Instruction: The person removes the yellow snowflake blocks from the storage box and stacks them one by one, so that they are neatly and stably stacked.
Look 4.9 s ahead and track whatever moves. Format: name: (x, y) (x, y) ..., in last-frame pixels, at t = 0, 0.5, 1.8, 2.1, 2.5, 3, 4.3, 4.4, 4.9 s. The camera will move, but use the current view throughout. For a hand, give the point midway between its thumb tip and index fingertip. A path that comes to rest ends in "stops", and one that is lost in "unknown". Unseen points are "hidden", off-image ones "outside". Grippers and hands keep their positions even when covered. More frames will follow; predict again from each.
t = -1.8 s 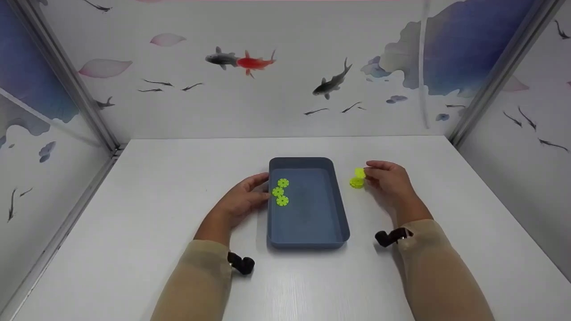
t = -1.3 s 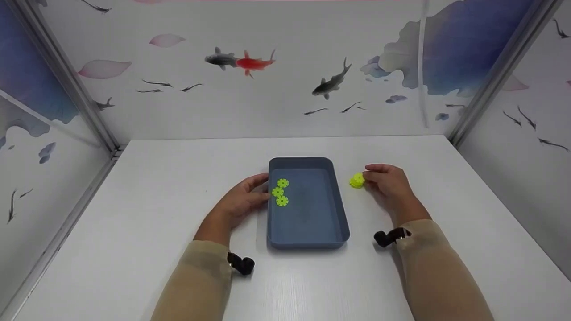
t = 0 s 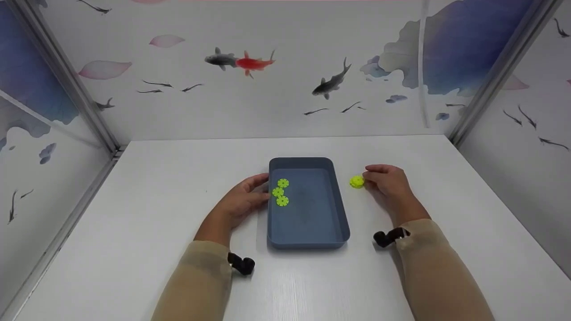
right hand: (367, 172) (356, 161) (290, 162) (288, 166) (288, 174) (288, 181) (290, 180) (290, 179) (291, 174)

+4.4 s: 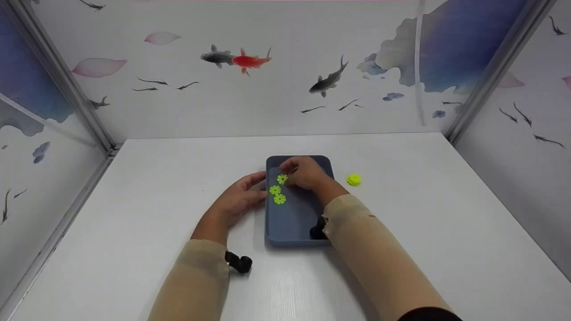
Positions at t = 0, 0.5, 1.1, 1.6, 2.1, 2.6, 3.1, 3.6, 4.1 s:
yellow snowflake block: (282, 179) (281, 173) (280, 163) (307, 153) (344, 157) (358, 165) (358, 174) stops
right hand: (288, 177) (289, 172) (288, 160) (314, 152) (351, 155) (366, 163) (366, 172) stops

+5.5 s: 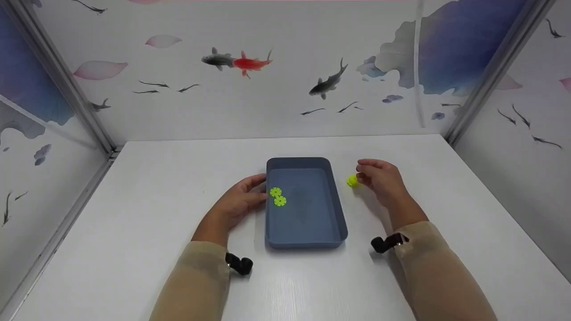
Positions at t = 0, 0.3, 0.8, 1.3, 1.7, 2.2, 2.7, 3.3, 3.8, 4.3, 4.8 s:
right hand: (360, 166) (344, 163) (309, 162) (290, 154) (285, 166) (282, 183) (282, 188) stops

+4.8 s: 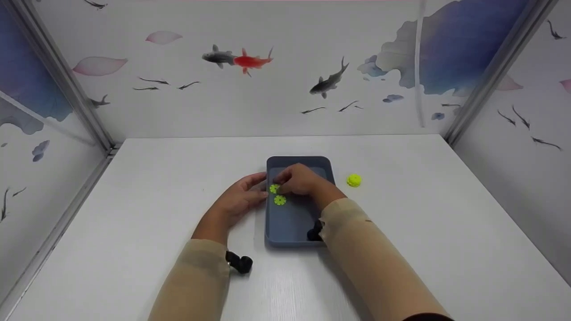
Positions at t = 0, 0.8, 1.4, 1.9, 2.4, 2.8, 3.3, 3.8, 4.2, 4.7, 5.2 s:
yellow snowflake block: (275, 189) (278, 181) (284, 157) (320, 157) (350, 158) (356, 166) (357, 174) (357, 178) stops
right hand: (280, 187) (283, 178) (291, 156) (327, 155) (356, 157) (364, 165) (366, 171) (366, 173) (366, 172) (357, 161) (329, 160)

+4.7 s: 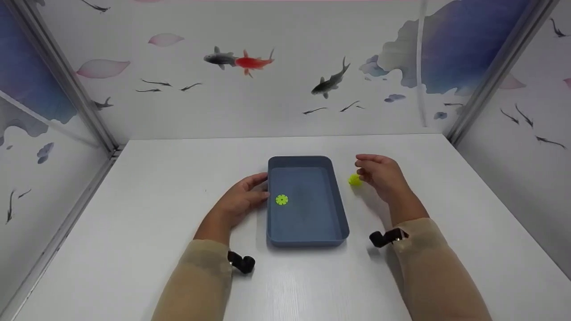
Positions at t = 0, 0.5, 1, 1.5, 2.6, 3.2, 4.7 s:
yellow snowflake block: (282, 200) (282, 200) (282, 200) (282, 200) (281, 200) (282, 197) (319, 159)
right hand: (359, 161) (331, 160) (292, 168) (285, 183) (288, 199) (290, 198) (325, 154)

